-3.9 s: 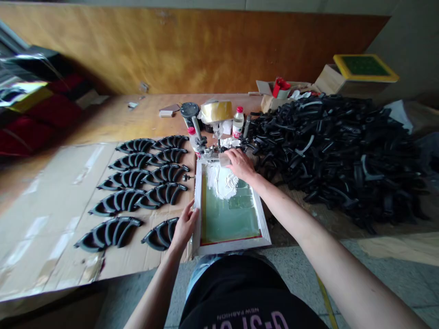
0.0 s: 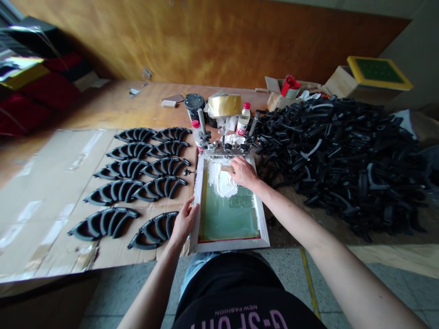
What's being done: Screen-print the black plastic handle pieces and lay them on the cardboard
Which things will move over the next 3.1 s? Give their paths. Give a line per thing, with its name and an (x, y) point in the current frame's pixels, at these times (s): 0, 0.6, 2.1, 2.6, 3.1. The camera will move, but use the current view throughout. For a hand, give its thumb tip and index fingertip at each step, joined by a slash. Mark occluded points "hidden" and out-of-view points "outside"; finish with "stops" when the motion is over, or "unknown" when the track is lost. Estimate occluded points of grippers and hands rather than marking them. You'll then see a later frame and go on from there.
aluminium screen-printing frame with green mesh: (228, 203) (229, 203) (248, 146) stops
small wooden squeegee: (226, 170) (227, 177) (230, 134) stops
curved black plastic handle: hidden hidden (222, 186) (123, 265) (136, 241)
left hand: (198, 206)/(196, 199) (198, 205)/(196, 201) (201, 190)/(210, 192) (125, 258)/(139, 267) (141, 235)/(147, 248)
right hand: (231, 170)/(230, 169) (234, 181)/(231, 181) (227, 192)/(225, 191) (160, 238)/(167, 230) (162, 234)/(172, 228)

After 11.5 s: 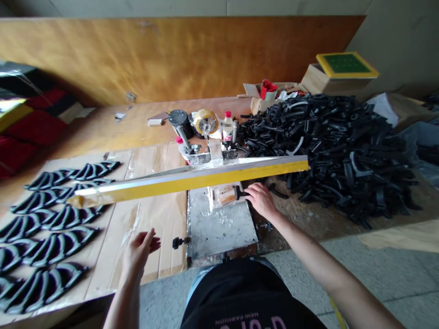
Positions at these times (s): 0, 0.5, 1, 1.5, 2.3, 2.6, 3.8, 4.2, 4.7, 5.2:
aluminium screen-printing frame with green mesh: (213, 174) (213, 174) (220, 207) (224, 212) (224, 213) (224, 217) (214, 171) (214, 166) (225, 215) (226, 211)
small wooden squeegee: (215, 150) (215, 150) (215, 150) (219, 171) (220, 199) (215, 160) (214, 149) (214, 149) (214, 149) (219, 176)
curved black plastic handle: (243, 193) (219, 194) hidden hidden hidden hidden (156, 239) (154, 240) stops
curved black plastic handle: hidden hidden hidden hidden hidden hidden (258, 193) (220, 194) hidden hidden
left hand: (157, 230)/(154, 236) (163, 198)/(164, 203) (158, 197)/(175, 197) (191, 216)/(188, 207) (190, 215)/(188, 209) (175, 210)/(180, 203) (164, 232)/(153, 242) (150, 175)/(163, 179) (180, 212)/(184, 207) (191, 216)/(189, 209)
right hand: (246, 197)/(243, 192) (218, 204)/(215, 191) (252, 169)/(249, 165) (219, 174)/(219, 171) (219, 199)/(217, 201) (221, 161)/(215, 147) (261, 191)/(256, 186) (222, 199)/(218, 193) (246, 169)/(247, 163) (225, 177)/(222, 176)

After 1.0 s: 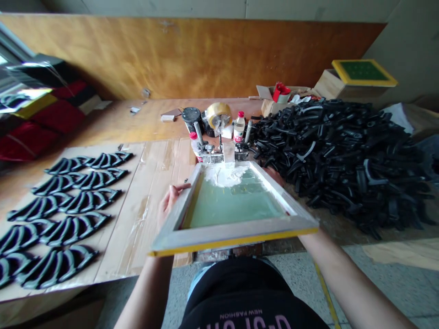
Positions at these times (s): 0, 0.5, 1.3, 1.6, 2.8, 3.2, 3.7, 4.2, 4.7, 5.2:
aluminium screen-printing frame with green mesh: (232, 203) (232, 209) (232, 210) (232, 214) (224, 168) (226, 163) (232, 212) stops
small wooden squeegee: (228, 153) (230, 169) (230, 196) (227, 157) (228, 147) (228, 147) (228, 147) (232, 173) (224, 190) (230, 150)
curved black plastic handle: hidden hidden hidden hidden (267, 194) (230, 191) hidden hidden hidden hidden
left hand: (177, 187)/(190, 189) (200, 210)/(197, 202) (201, 209)/(198, 203) (189, 201)/(192, 196) (173, 223)/(162, 232) (171, 165)/(181, 171) (193, 204)/(196, 200) (201, 210)/(198, 203) (201, 210)/(198, 204) (185, 196)/(191, 194)
right hand: (262, 169)/(259, 165) (230, 171)/(230, 169) (229, 196)/(227, 197) (233, 158)/(229, 144) (269, 192)/(265, 187) (231, 196)/(227, 190) (257, 169)/(257, 162) (236, 175)/(233, 174) (232, 193)/(230, 195) (243, 152)/(243, 141)

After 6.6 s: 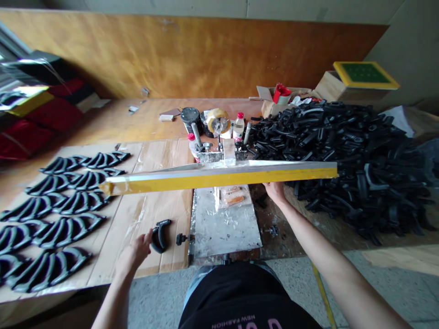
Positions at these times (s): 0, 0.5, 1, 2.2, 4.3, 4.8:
aluminium screen-printing frame with green mesh: (226, 173) (227, 167) (230, 214) (230, 214) (229, 214) (230, 210)
small wooden squeegee: (229, 149) (229, 149) (229, 149) (229, 149) (229, 149) (223, 180)
curved black plastic handle: hidden (225, 195) hidden hidden (140, 248) (140, 248)
right hand: (261, 180)/(259, 176) (224, 203)/(220, 193) (248, 168)/(249, 155) (241, 156)/(239, 146) (255, 175)/(255, 171) (231, 180)/(227, 180)

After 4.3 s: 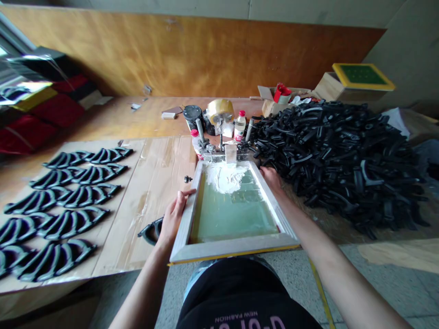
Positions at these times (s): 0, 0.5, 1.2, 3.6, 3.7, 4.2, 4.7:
small wooden squeegee: (231, 154) (228, 173) (225, 183) (226, 157) (226, 157) (226, 181) (228, 193)
left hand: (186, 193)/(195, 192) (201, 207)/(197, 201) (200, 206)/(196, 200) (186, 194)/(195, 194) (196, 207)/(196, 199) (200, 210)/(198, 206) (199, 209)/(198, 205)
right hand: (256, 171)/(256, 167) (233, 176)/(229, 176) (227, 189)/(222, 184) (257, 172)/(254, 167) (257, 165)/(256, 156) (232, 183)/(229, 184) (234, 193)/(229, 195)

